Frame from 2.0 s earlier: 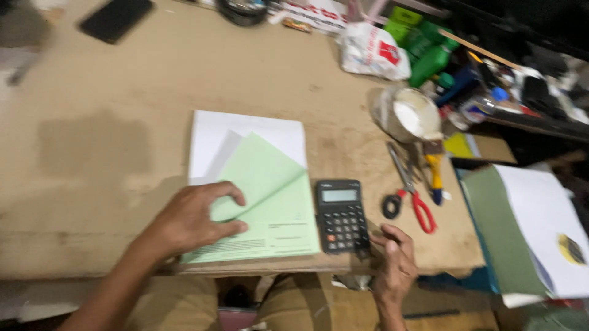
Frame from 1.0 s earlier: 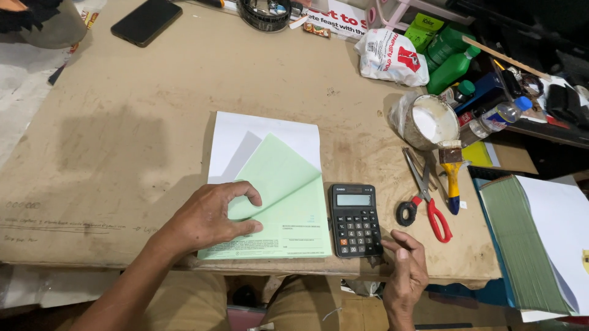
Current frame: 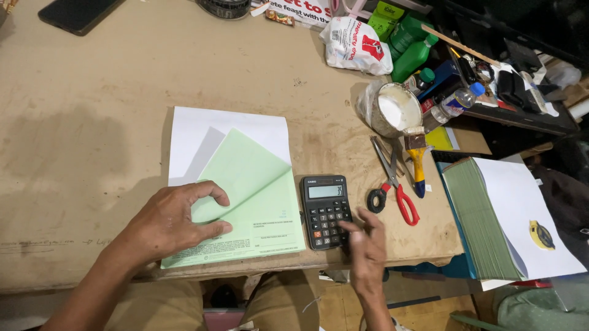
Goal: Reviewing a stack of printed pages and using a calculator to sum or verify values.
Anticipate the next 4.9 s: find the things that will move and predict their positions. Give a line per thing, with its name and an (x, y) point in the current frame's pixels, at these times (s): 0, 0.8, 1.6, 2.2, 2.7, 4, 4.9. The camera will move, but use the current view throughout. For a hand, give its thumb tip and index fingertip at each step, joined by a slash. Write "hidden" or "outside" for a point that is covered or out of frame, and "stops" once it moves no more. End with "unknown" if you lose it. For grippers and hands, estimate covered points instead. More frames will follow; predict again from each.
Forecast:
left hand: (227, 229)/(222, 213) (228, 220)/(229, 213) (236, 269)/(238, 214) (238, 264)/(238, 216) (237, 272)/(240, 215) (209, 218)/(239, 207) (223, 222)/(247, 214)
right hand: (353, 235)/(339, 227) (372, 230)/(361, 224) (371, 245)/(352, 234) (370, 247)/(352, 237) (372, 246)/(355, 234) (297, 253)/(295, 231) (287, 193)/(292, 174)

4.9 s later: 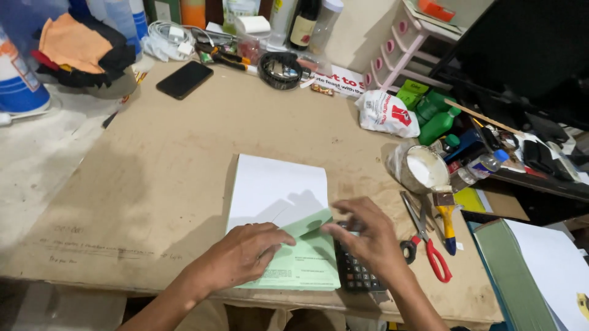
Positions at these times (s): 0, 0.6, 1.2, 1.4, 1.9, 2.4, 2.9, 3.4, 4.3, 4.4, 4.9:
left hand: (271, 249)/(291, 245) (282, 244)/(293, 232) (286, 269)/(290, 242) (293, 273)/(286, 243) (293, 275)/(285, 242) (293, 276)/(287, 240) (291, 277)/(287, 240) (288, 278)/(283, 239) (293, 276)/(287, 239) stops
right hand: (328, 228)/(332, 214) (324, 232)/(328, 210) (358, 267)/(359, 250) (355, 288)/(358, 265) (390, 291)/(388, 281) (416, 275)/(413, 269) (427, 277)/(411, 299) (384, 291)/(373, 276) (404, 284)/(390, 270) stops

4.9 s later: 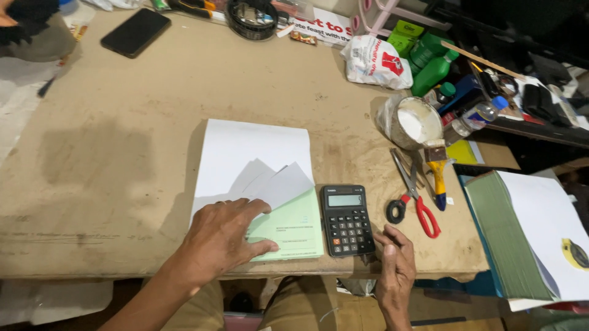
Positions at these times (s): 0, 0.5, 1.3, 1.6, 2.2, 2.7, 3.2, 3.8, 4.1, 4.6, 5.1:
left hand: (273, 247)/(266, 209) (274, 248)/(264, 210) (275, 248)/(266, 209) (275, 247)/(266, 208) (275, 247)/(265, 209) (274, 247)/(265, 210) (274, 247)/(264, 210) (274, 246)/(264, 210) (277, 248)/(265, 211) (270, 267)/(265, 218) (261, 259)/(258, 227)
right hand: (390, 246)/(374, 236) (379, 252)/(364, 242) (372, 251)/(359, 240) (371, 251)/(358, 240) (372, 251)/(358, 239) (384, 246)/(372, 235) (370, 250)/(358, 239) (382, 253)/(371, 250) (396, 254)/(378, 262) (394, 254)/(378, 257) (395, 253)/(379, 256)

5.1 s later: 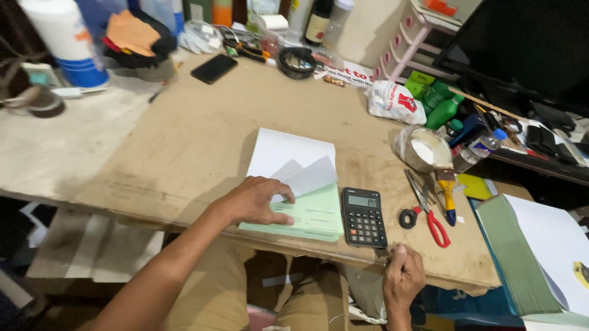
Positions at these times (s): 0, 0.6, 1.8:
left hand: (292, 226)/(291, 206) (292, 231)/(299, 218) (285, 192)/(289, 173)

